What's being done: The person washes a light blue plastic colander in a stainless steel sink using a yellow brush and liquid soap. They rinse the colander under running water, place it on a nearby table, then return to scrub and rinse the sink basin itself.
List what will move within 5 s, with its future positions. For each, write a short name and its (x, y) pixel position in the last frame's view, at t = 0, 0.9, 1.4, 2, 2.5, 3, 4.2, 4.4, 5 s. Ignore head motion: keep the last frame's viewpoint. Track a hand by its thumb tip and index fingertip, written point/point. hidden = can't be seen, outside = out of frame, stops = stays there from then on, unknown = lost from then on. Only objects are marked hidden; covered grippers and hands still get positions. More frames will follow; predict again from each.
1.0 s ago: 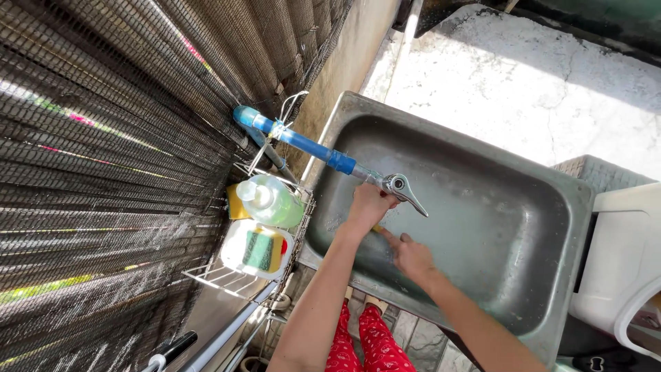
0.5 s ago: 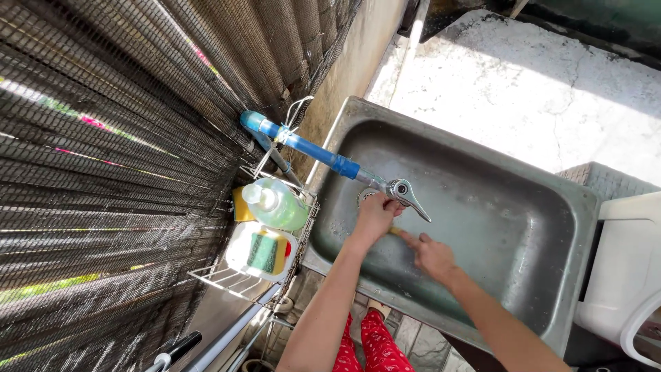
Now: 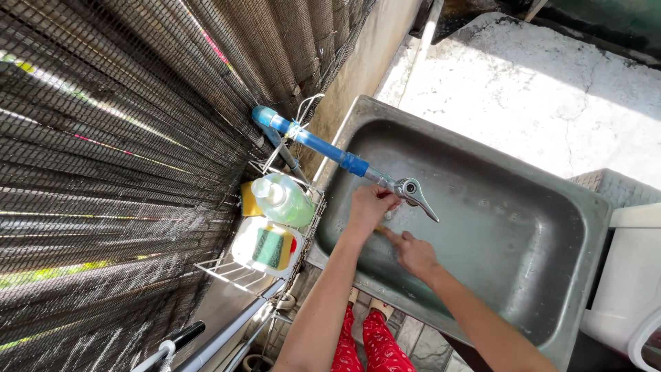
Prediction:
yellow scrub brush: (383, 231) (378, 216) (411, 216) (447, 242) (447, 295) stops
clear bottle of green liquid soap: (286, 203) (286, 203) (286, 203) (290, 209) (283, 207) (369, 265) (484, 300) (479, 291) (467, 275)
white soap pump with tube: (268, 190) (268, 190) (268, 190) (275, 197) (253, 189) (344, 228) (499, 276) (495, 269) (423, 230)
left hand: (396, 200)/(397, 201) (398, 207)/(403, 200) (403, 204)/(405, 201) (286, 206)/(256, 188) (278, 205)/(252, 196) (363, 265)/(361, 239) (492, 273)/(503, 261) (489, 253)/(501, 242) (410, 210)/(408, 195)
right hand: (402, 247)/(387, 229) (385, 225)/(389, 222) (413, 221)/(407, 209) (435, 242)/(432, 228) (270, 241)/(296, 170) (361, 292)/(368, 216) (457, 318)/(514, 281) (452, 316)/(503, 276) (442, 300)/(485, 262)

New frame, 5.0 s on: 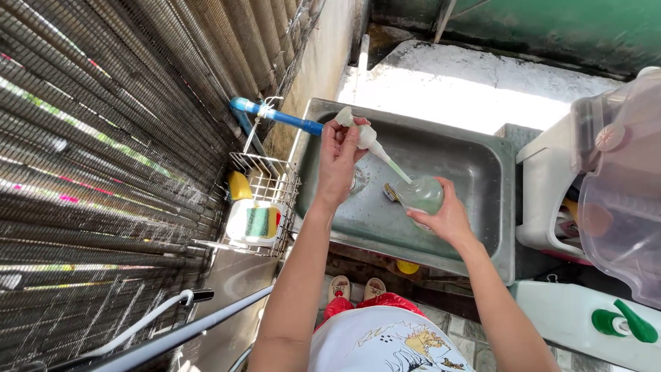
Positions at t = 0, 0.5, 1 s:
clear bottle of green liquid soap: (422, 196) (403, 196) (392, 198)
white soap pump with tube: (369, 141) (332, 151) (311, 169)
left hand: (356, 128)/(353, 121) (315, 145)/(310, 142) (293, 164)/(288, 162)
right hand: (407, 216)/(431, 180) (389, 216)/(409, 177) (382, 219)/(398, 179)

